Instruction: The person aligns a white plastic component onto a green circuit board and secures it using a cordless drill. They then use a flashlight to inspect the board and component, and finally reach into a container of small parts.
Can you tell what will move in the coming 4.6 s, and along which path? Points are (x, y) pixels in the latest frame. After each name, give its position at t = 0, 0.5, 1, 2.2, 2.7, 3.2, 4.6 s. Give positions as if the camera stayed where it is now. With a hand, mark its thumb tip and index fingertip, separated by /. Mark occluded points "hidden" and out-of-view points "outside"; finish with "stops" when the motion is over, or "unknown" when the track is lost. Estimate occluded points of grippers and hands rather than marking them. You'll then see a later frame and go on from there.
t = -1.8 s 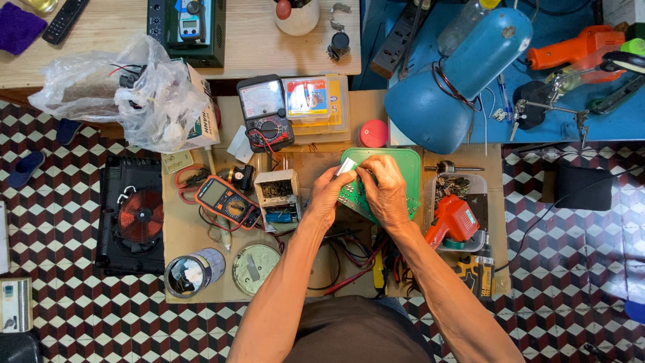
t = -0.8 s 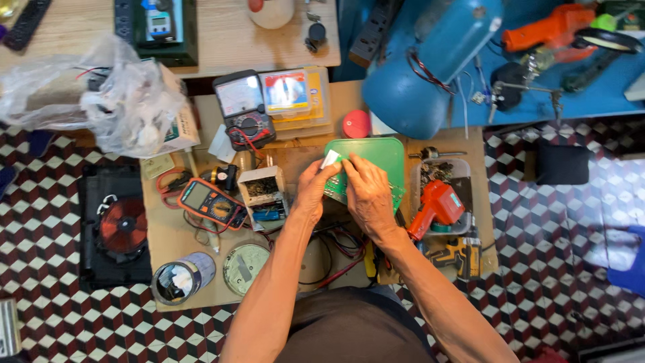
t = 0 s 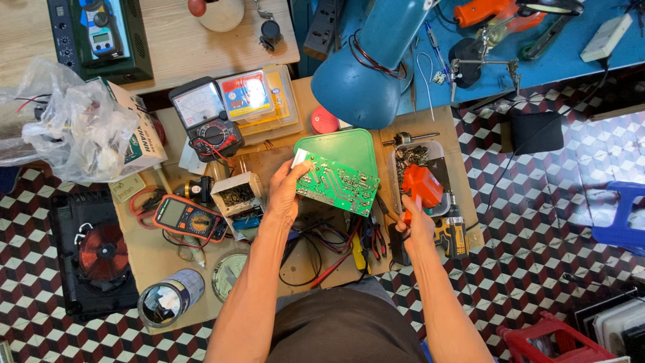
orange soldering gun: (420, 189) (504, 253) (423, 262) (612, 325) (497, 268) (609, 342) (455, 189)
right hand: (405, 201)/(405, 205) (455, 263)/(462, 234) (387, 260)/(387, 242) (564, 296)/(577, 298) (470, 254)/(471, 256) (586, 306)/(575, 301) (453, 189)/(442, 200)

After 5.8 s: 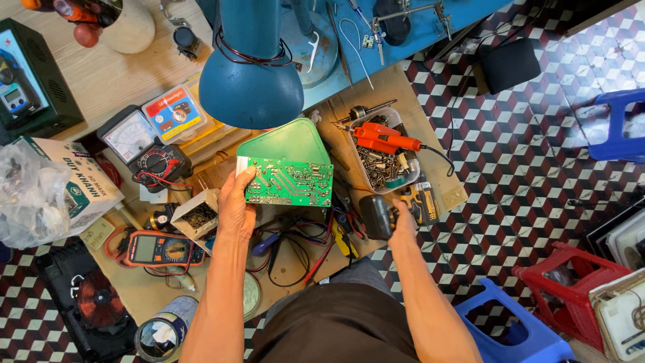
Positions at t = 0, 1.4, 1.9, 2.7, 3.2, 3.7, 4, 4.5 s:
green circuit board: (287, 183) (289, 171) stops
yellow and black cordless drill: (413, 206) (338, 196) (335, 192) (329, 192) (314, 182) (296, 177) (294, 175) (294, 167)
left hand: (249, 170)/(250, 161) (251, 163)/(254, 151) stops
right hand: (396, 199)/(393, 203) (320, 211)/(323, 192) (318, 210)/(321, 191) (311, 210)/(315, 187) (299, 203)/(305, 190) (284, 201)/(298, 192) (282, 201)/(297, 193) (283, 197)/(296, 179)

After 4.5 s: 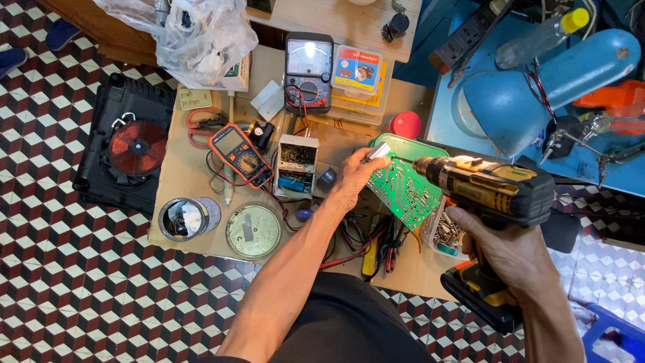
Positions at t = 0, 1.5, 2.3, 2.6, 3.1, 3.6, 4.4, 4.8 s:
yellow and black cordless drill: (487, 200) (484, 201) (485, 197) (485, 196) (486, 194) (495, 189) (496, 239) (494, 231)
left hand: (386, 162)/(383, 153) (385, 163)/(383, 154) (385, 163)/(381, 154) (385, 163)/(381, 154) (385, 163)/(381, 154) (385, 162)/(382, 153) (373, 149)/(381, 150) (372, 149)/(380, 151)
right hand: (452, 211)/(457, 205) (450, 212)/(453, 208) (449, 209)/(453, 199) (449, 208)/(457, 186) (450, 207)/(459, 186) (455, 206)/(460, 192) (455, 244)/(454, 244) (451, 239)/(455, 231)

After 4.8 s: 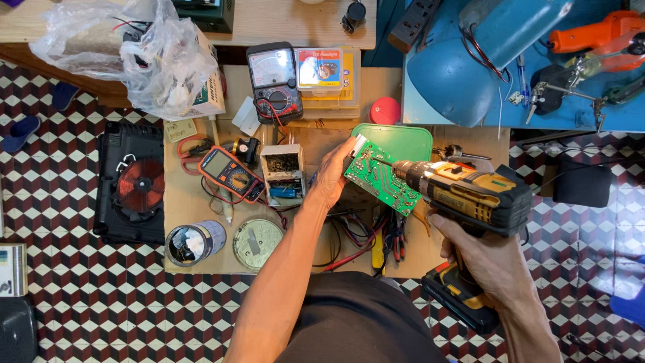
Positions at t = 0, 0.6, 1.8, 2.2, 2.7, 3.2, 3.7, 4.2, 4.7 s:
green circuit board: (384, 177) (381, 179) (378, 179) (381, 184) (384, 188) (390, 190) (381, 183) (389, 164) (389, 160)
yellow and black cordless drill: (470, 205) (457, 194) (491, 228) (517, 361) (466, 288) (454, 293) (447, 273) stops
left hand: (350, 141)/(361, 140) (360, 152)/(363, 143) (360, 156)/(361, 144) (361, 161)/(363, 151) (359, 162)/(359, 152) (360, 158)/(364, 152) (370, 154)/(373, 149) (374, 152)/(378, 142) (381, 151)/(382, 138)
right hand: (433, 220)/(438, 211) (428, 214)/(434, 215) (466, 249)/(471, 235) (520, 345)/(513, 330) (469, 281)/(458, 269) (455, 286)/(445, 276) (377, 218)/(422, 174) (368, 196)/(414, 151) (371, 186)/(420, 143)

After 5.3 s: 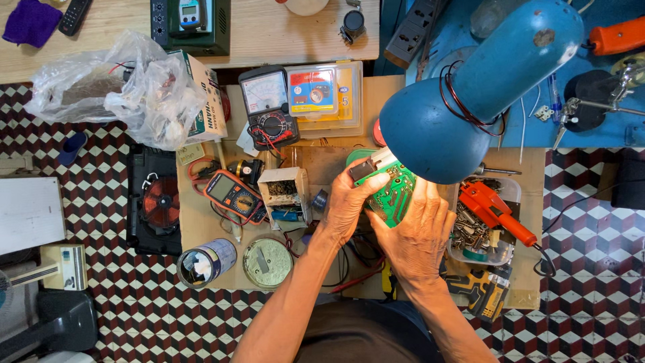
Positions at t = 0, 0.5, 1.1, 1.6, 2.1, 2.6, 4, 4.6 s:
green circuit board: (390, 188) (393, 189) (391, 189) (388, 190) (385, 190) (380, 191) (373, 196) (370, 199)
left hand: (384, 178)/(384, 159) (386, 180)/(383, 160) (389, 182)/(380, 163) (387, 180)/(379, 162) (381, 179)/(379, 165) (352, 171)/(368, 164) (331, 171)/(355, 169) (331, 174)/(355, 171)
right hand: (370, 212)/(422, 170) (366, 215)/(423, 169) (366, 209)/(420, 172) (364, 212)/(417, 174) (360, 217)/(413, 175) (361, 219)/(411, 176) (362, 235)/(408, 188) (366, 234)/(403, 189)

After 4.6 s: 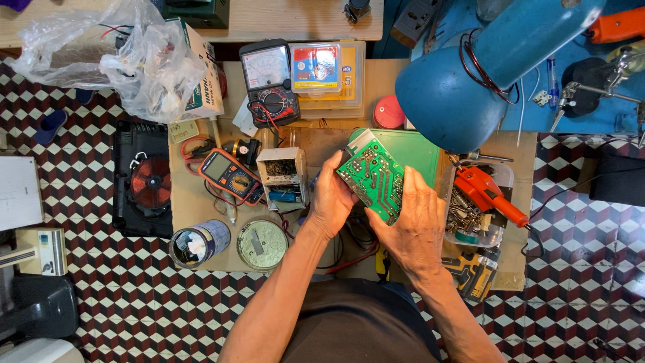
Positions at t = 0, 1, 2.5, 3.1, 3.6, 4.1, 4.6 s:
green circuit board: (375, 177) (373, 182) (371, 185) (369, 186) (363, 189) stops
left hand: (335, 152)/(359, 150) (344, 145)/(366, 150) (341, 154)/(363, 156) (338, 155)/(360, 158) (332, 160)/(356, 159) (327, 160)/(357, 158) (325, 161)/(356, 159)
right hand: (371, 212)/(410, 166) (380, 216)/(407, 166) (381, 218)/(402, 166) (379, 219)/(399, 167) (379, 222)/(393, 171) (378, 224)/(391, 178) (377, 224)/(393, 184)

